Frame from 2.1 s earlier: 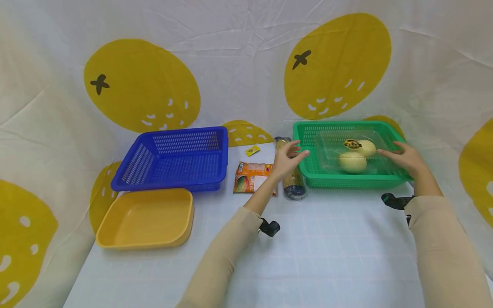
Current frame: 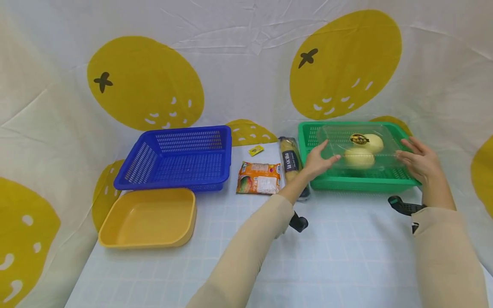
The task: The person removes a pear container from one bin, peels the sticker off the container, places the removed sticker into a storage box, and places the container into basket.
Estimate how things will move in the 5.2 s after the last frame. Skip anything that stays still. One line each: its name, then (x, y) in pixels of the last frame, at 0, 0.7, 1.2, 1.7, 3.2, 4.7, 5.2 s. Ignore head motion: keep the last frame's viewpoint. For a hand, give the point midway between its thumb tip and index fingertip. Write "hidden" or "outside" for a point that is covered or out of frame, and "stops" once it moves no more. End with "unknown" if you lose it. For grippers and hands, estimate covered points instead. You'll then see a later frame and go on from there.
clear plastic container of pears: (361, 147) (367, 144) (358, 147) (342, 155) (285, 182) (263, 217) (264, 220)
black and gold sticker: (359, 139) (365, 135) (356, 135) (340, 144) (283, 174) (260, 209) (261, 211)
left hand: (336, 147) (335, 143) (324, 146) (304, 156) (244, 194) (221, 227) (225, 229)
right hand: (407, 144) (418, 141) (413, 142) (397, 154) (331, 185) (300, 224) (301, 225)

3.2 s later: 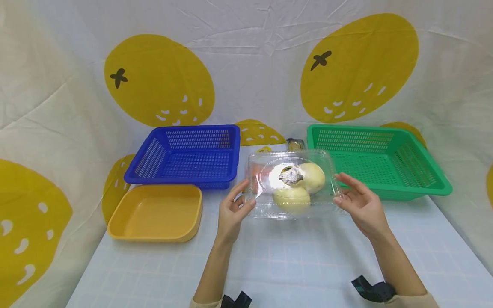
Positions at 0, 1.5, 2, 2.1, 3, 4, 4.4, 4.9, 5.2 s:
clear plastic container of pears: (292, 184) (268, 218) stops
black and gold sticker: (290, 175) (266, 210) stops
left hand: (251, 194) (226, 225) (229, 228) (229, 227) (231, 227) (241, 210) (257, 206) (265, 206) (265, 205)
right hand: (340, 189) (305, 227) (306, 228) (306, 227) (306, 218) stops

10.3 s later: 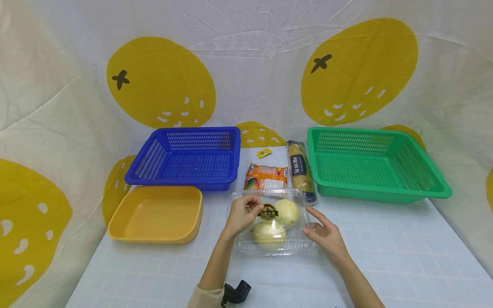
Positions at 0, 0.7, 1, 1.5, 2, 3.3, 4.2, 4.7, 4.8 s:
black and gold sticker: (267, 211) (253, 210) (216, 210) (170, 206) (167, 208) (169, 212) stops
left hand: (261, 210) (244, 208) (208, 210) (163, 207) (157, 210) (160, 216) (163, 204) (186, 205) (199, 210)

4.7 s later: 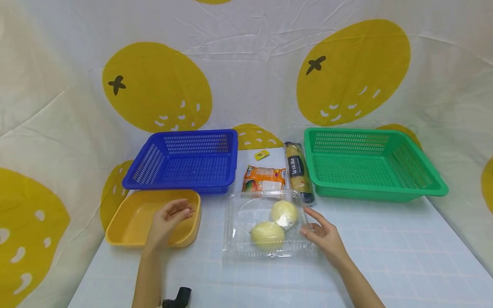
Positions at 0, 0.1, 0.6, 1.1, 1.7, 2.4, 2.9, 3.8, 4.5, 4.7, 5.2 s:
clear plastic container of pears: (268, 225) (268, 225) (269, 224) (269, 225) (266, 227) (259, 215) (248, 193) (220, 155) (206, 145) (201, 143) (190, 154)
left hand: (184, 209) (197, 213) (227, 221) (228, 224) (223, 227) (213, 215) (202, 192) (180, 148) (170, 143) (164, 142) (153, 154)
right hand: (303, 221) (303, 222) (304, 221) (304, 223) (306, 225) (303, 215) (290, 192) (254, 150) (235, 138) (228, 137) (214, 146)

